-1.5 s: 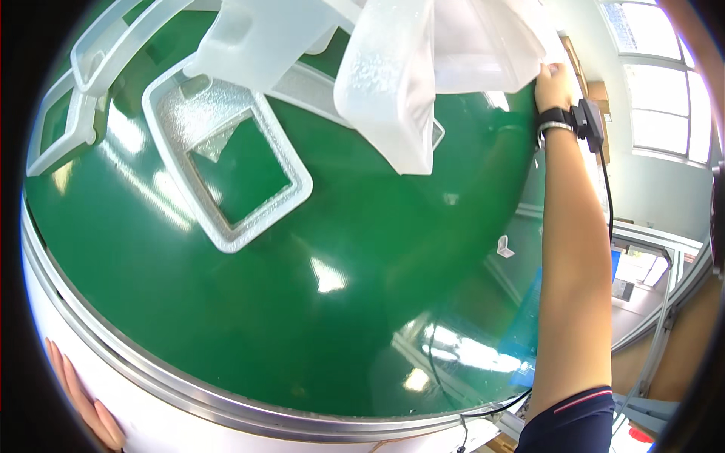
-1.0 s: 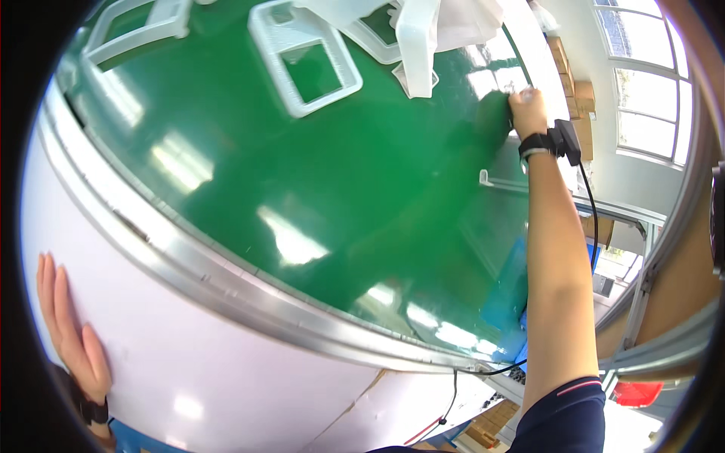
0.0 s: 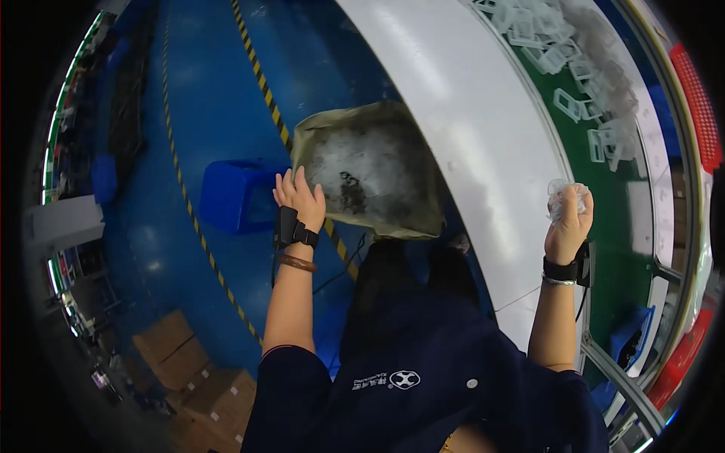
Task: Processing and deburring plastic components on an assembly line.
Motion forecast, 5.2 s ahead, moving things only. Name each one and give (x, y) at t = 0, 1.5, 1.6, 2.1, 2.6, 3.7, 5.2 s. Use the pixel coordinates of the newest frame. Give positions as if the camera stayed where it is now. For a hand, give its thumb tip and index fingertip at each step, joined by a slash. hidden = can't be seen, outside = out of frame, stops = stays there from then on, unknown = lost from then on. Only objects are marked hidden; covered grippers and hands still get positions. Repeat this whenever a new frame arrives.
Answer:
olive woven sack of scraps: (368, 170) (373, 194) (365, 185) (372, 148) (364, 138) (364, 138) (345, 136)
large blue crate of plastic parts: hidden (356, 296) (356, 296) (356, 296) (356, 296) (373, 399) (379, 287)
left hand: (318, 187)/(302, 169) (314, 159)/(311, 158) (313, 140)/(315, 138) (334, 88)/(335, 86) (252, 148)/(253, 142) (373, 353)/(395, 337) (357, 167)/(350, 153)
right hand: (565, 186)/(563, 189) (344, 263)/(349, 262) (327, 274)/(329, 276) (296, 197)/(299, 197) (335, 339)/(344, 346) (308, 355)/(310, 357) (307, 259)/(312, 261)

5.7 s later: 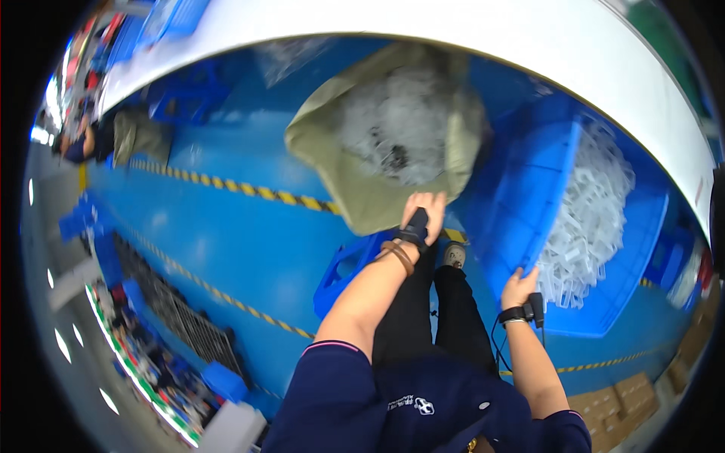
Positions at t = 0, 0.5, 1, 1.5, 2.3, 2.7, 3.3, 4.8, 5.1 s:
olive woven sack of scraps: (391, 136) (372, 135) stops
large blue crate of plastic parts: (583, 221) (559, 217) (564, 214) (558, 214) stops
blue plastic stool: (349, 272) (364, 295) (319, 258) (280, 147) (274, 144) (282, 156) hidden hidden hidden
left hand: (437, 214)/(437, 200) (360, 327)/(364, 342) (333, 283)/(323, 300) (297, 184)/(271, 179) (246, 142)/(232, 125) (264, 127)/(261, 112) unknown
right hand: (520, 268)/(527, 265) (538, 266)/(555, 258) (549, 259)/(572, 248) (559, 242)/(578, 243) (369, 19)/(393, 8) (373, 22)/(390, 9) (344, 21)/(352, 2) (332, 7)/(337, 3) (321, 3)/outside

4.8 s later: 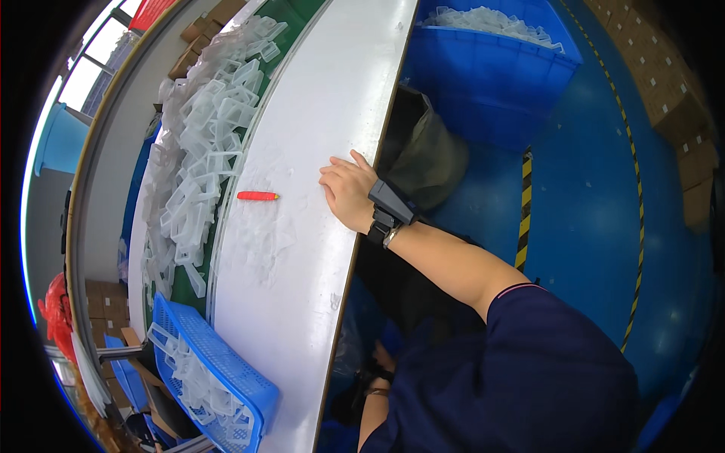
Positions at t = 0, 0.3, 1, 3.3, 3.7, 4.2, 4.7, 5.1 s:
red craft knife: (258, 196) (258, 196) (258, 196) (258, 196) (261, 199) (248, 163) (250, 210) (263, 148)
right hand: (331, 184)/(326, 183) (325, 189)/(320, 188) (331, 227)/(310, 207) (112, 176)/(109, 170) (276, 200)/(272, 187) (253, 171)/(251, 184) (233, 206)/(249, 240) (247, 166)/(253, 176)

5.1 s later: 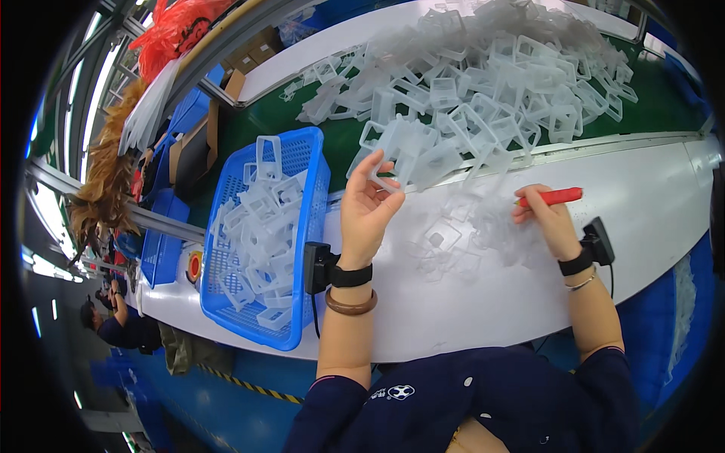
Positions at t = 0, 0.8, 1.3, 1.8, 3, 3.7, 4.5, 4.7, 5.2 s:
red craft knife: (551, 198) (484, 240) (515, 268) (512, 264) (526, 245) (526, 268) (511, 241) (511, 241) (511, 263)
translucent plastic frame: (389, 172) (437, 248) (441, 240) (442, 251) (450, 254) (442, 242) stops
left hand: (401, 195)/(383, 156) (432, 258)/(425, 223) (438, 253)/(430, 220) (442, 264)/(436, 227) (443, 266)/(445, 246) (430, 248)/(435, 232) (445, 262)/(436, 226) stops
right hand: (529, 191)/(517, 196) (469, 244)/(453, 250) (466, 257)/(464, 239) (461, 259)/(465, 245) (476, 235)/(475, 226) (471, 250)/(469, 236) (474, 241)/(467, 238) (474, 241)/(468, 238) (461, 256)/(462, 244)

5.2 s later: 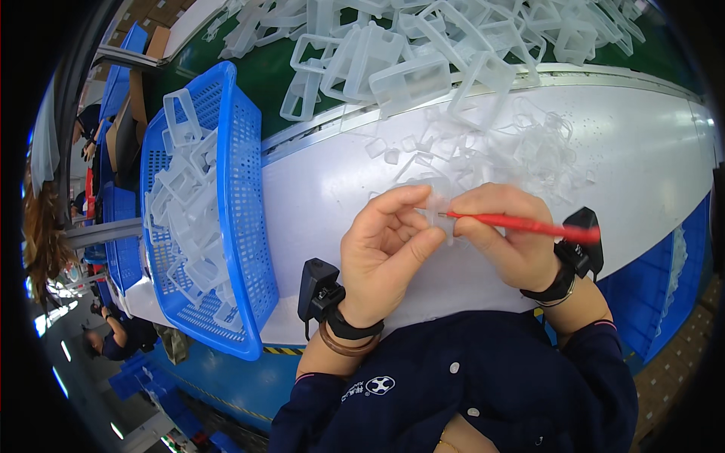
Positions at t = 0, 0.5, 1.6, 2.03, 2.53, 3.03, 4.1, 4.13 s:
red craft knife: (521, 224) (564, 181) (499, 277) (556, 192) (535, 193) (536, 191) (554, 172) (550, 182)
translucent plastic frame: (431, 210) (423, 202) (436, 249) (441, 256) (424, 213) (444, 204) (380, 250) (380, 246)
left hand: (438, 236)/(422, 184) (428, 226)/(417, 179) (432, 227)/(424, 209) (429, 235)/(422, 211) (422, 221)/(390, 178) (446, 244)/(436, 211) (325, 285)/(331, 249) (322, 284)/(328, 247)
right hand: (459, 228)/(462, 211) (506, 190)/(505, 182) (448, 249)/(453, 226) (494, 177)/(494, 165) (496, 227)/(488, 218) (496, 214)/(489, 213) (529, 187)/(516, 193) (526, 202)/(513, 212)

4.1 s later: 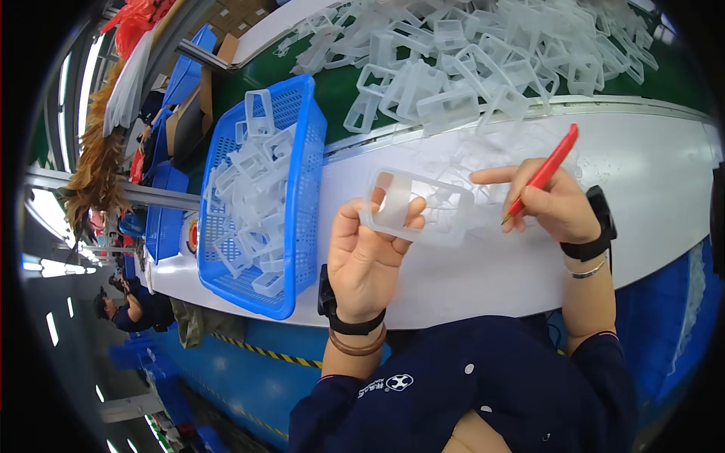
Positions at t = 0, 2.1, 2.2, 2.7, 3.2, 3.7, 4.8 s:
red craft knife: (544, 174) (516, 183) (524, 165) (530, 162) (544, 179) (543, 185) (526, 205)
translucent plastic frame: (417, 207) (415, 233) (403, 233) (252, 238) hidden hidden hidden
translucent plastic frame: (449, 110) (449, 110) (449, 110) (449, 110) (449, 110) (449, 110) (452, 189)
left hand: (370, 231)/(380, 203) (362, 241)/(357, 212) (349, 245)/(341, 215) (256, 282)/(259, 281) (406, 232)/(408, 219) (428, 120)/(432, 101) (449, 204)/(419, 165)
right hand: (525, 188)/(517, 199) (506, 178)/(493, 195) (515, 161)/(504, 179) (518, 156)/(511, 166) (509, 177)/(508, 168) (504, 178)/(505, 169) (480, 212)/(480, 203)

